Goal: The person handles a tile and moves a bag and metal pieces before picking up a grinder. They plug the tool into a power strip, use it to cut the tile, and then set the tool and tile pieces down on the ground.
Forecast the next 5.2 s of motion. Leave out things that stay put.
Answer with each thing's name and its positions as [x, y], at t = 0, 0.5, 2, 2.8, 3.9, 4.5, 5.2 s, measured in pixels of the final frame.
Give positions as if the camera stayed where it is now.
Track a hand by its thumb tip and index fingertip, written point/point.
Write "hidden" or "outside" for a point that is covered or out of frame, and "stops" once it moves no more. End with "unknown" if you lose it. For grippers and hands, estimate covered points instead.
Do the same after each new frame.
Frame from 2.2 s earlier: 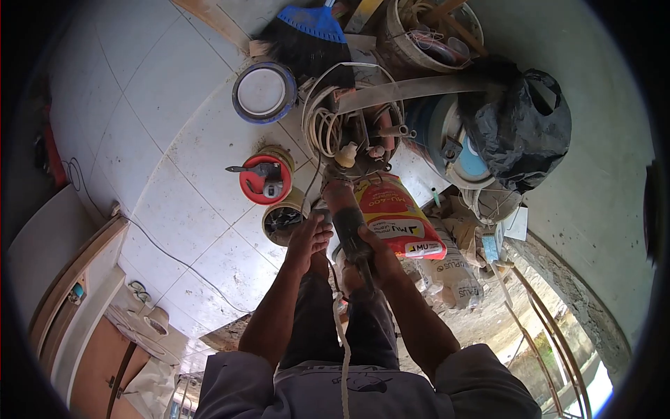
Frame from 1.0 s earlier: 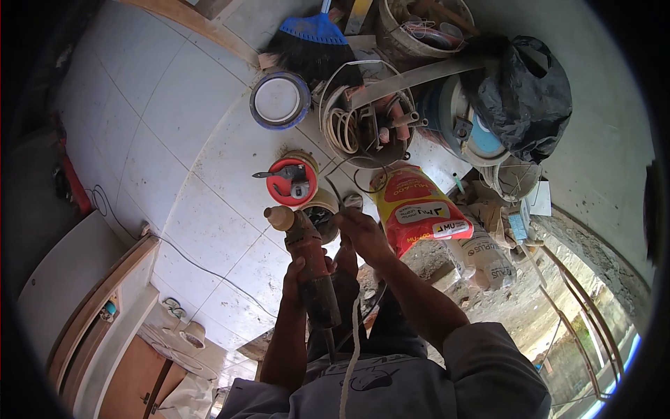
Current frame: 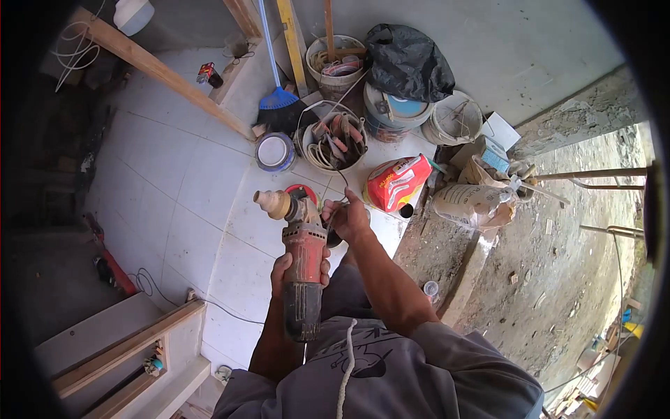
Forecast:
red and black angle grinder with conical bit: [304, 262] [218, 351] [287, 208] [281, 206] [276, 282] [258, 282] [189, 303]
black grinder power cord with plug: [335, 209] [292, 279] [304, 194] [283, 174] [313, 194] [308, 199] [304, 236]
left hand: [287, 251]/[324, 248] [195, 345]/[231, 332] [279, 202]/[298, 205] [274, 200]/[291, 209] [270, 278]/[284, 284] [253, 277]/[266, 281] [190, 305]/[199, 296]
right hand: [349, 188]/[331, 200] [331, 170]/[324, 155] [336, 221]/[338, 226] [337, 141]/[345, 140] [332, 138]/[338, 137] [318, 189]/[327, 199] [362, 187]/[359, 191]

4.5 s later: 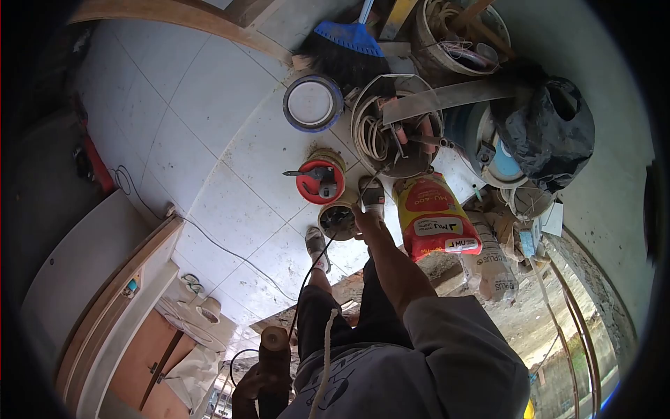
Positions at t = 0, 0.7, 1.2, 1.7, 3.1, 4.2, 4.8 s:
red and black angle grinder with conical bit: [273, 375] [193, 349] [250, 381] [285, 401] [342, 408] [314, 407] [289, 401]
black grinder power cord with plug: [337, 233] [339, 330] [358, 373] [255, 371] [202, 349] [209, 363] [211, 330]
left hand: [272, 379]/[278, 363] [196, 356]/[202, 340] [257, 388]/[266, 376] [289, 404]/[293, 396] [334, 410]/[344, 405] [320, 411]/[313, 402] [289, 405]/[285, 396]
right hand: [351, 206]/[357, 220] [405, 334]/[400, 330] outside [268, 397]/[265, 392] [200, 364]/[197, 360] [203, 373]/[202, 369] [182, 322]/[183, 320]

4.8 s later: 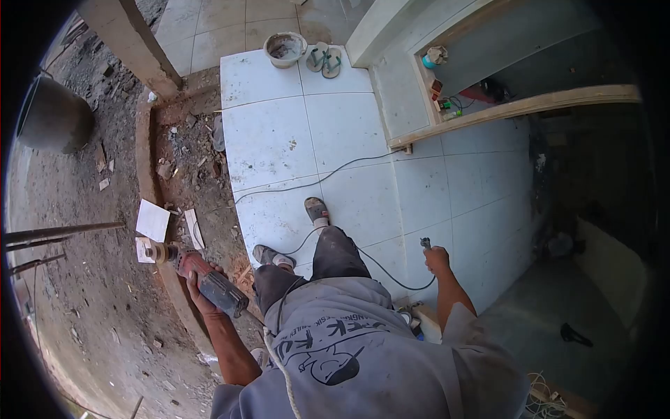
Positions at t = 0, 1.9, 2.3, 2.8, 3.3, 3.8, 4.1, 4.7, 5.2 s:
red and black angle grinder with conical bit: [205, 279] [273, 161] [268, 170] [274, 168] [267, 171] [260, 176] [261, 175] [262, 175] [266, 170]
black grinder power cord with plug: [403, 286] [324, 166] [305, 184] [306, 190] stops
left hand: [189, 273]/[208, 264] [272, 157]/[277, 158] [263, 162]/[268, 162] [269, 161]/[274, 162] [263, 165]/[265, 164] [256, 171]/[256, 170] [258, 170]/[259, 170] [258, 168]/[259, 168] [262, 165]/[264, 165]
right hand: [425, 250]/[426, 257] [353, 167]/[355, 165] [341, 154]/[342, 155] [357, 156]/[362, 157] [352, 147]/[357, 147] [350, 146]/[353, 146] stops

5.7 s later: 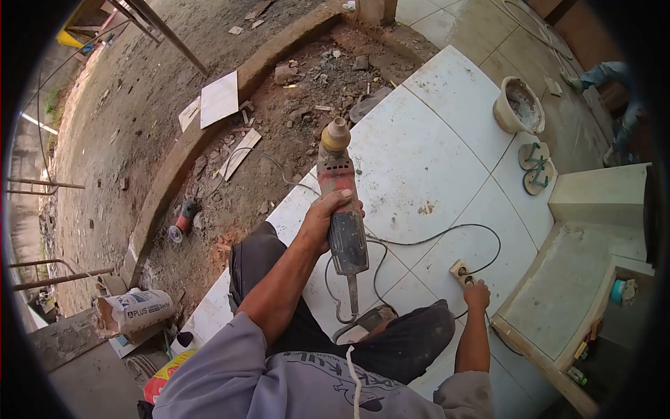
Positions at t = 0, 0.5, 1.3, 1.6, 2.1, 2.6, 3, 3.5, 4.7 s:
red and black angle grinder with conical bit: [341, 204] [44, 308] hidden hidden hidden [141, 4] [131, 16] [149, 26] [189, 81]
large white ceramic tile: [219, 100] [219, 100] [219, 100] [219, 100] [219, 100] [219, 100] [219, 100] [219, 100] [211, 113]

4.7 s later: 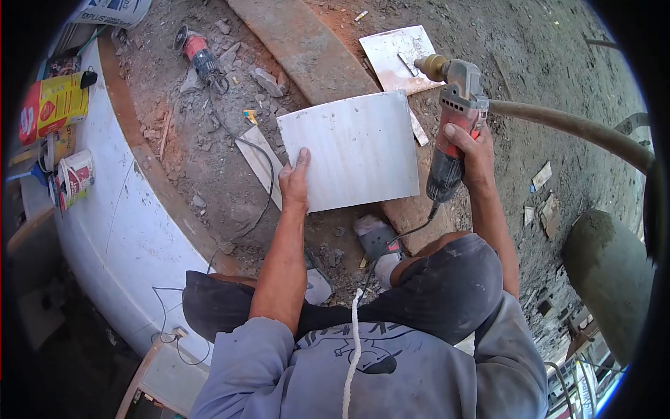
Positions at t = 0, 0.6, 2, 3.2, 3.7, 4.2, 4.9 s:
red and black angle grinder with conical bit: [455, 136] [425, 141] [434, 125] [427, 125] [436, 118] [437, 114] [450, 124]
large white ceramic tile: [351, 151] [324, 135] [355, 104] [349, 114] stops
left hand: [306, 150]/[309, 149] [283, 147]/[288, 149] [360, 138]/[326, 125] [441, 191]/[418, 160] [443, 180]/[419, 148] [446, 177]/[416, 149] [424, 162]/[397, 135]
right hand: [448, 128]/[453, 113] [414, 151]/[423, 119] [428, 121]/[432, 105] [459, 122]/[420, 115] [464, 116]/[429, 110] [466, 108]/[429, 107] [444, 116]/[448, 106]

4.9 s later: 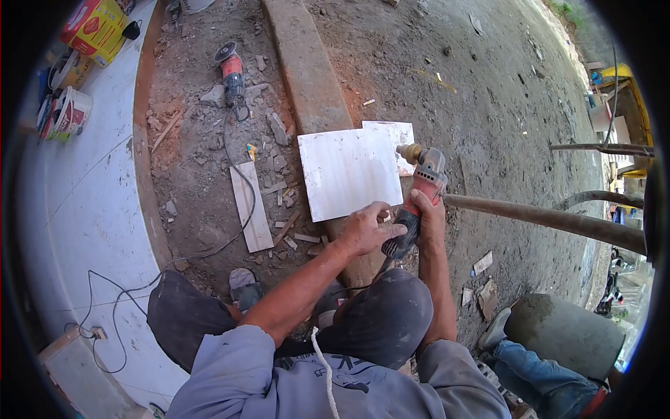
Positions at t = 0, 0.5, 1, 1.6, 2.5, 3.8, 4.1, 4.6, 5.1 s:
red and black angle grinder with conical bit: [419, 199] [428, 204] [414, 201] [407, 191] [404, 187] stops
left hand: [394, 225]/[375, 202] [340, 179]/[310, 163] [347, 180]/[313, 160] stops
right hand: [417, 192]/[420, 186] [419, 207]/[430, 195] [401, 202]/[417, 189] [396, 193]/[411, 180] [393, 190]/[409, 180] stops

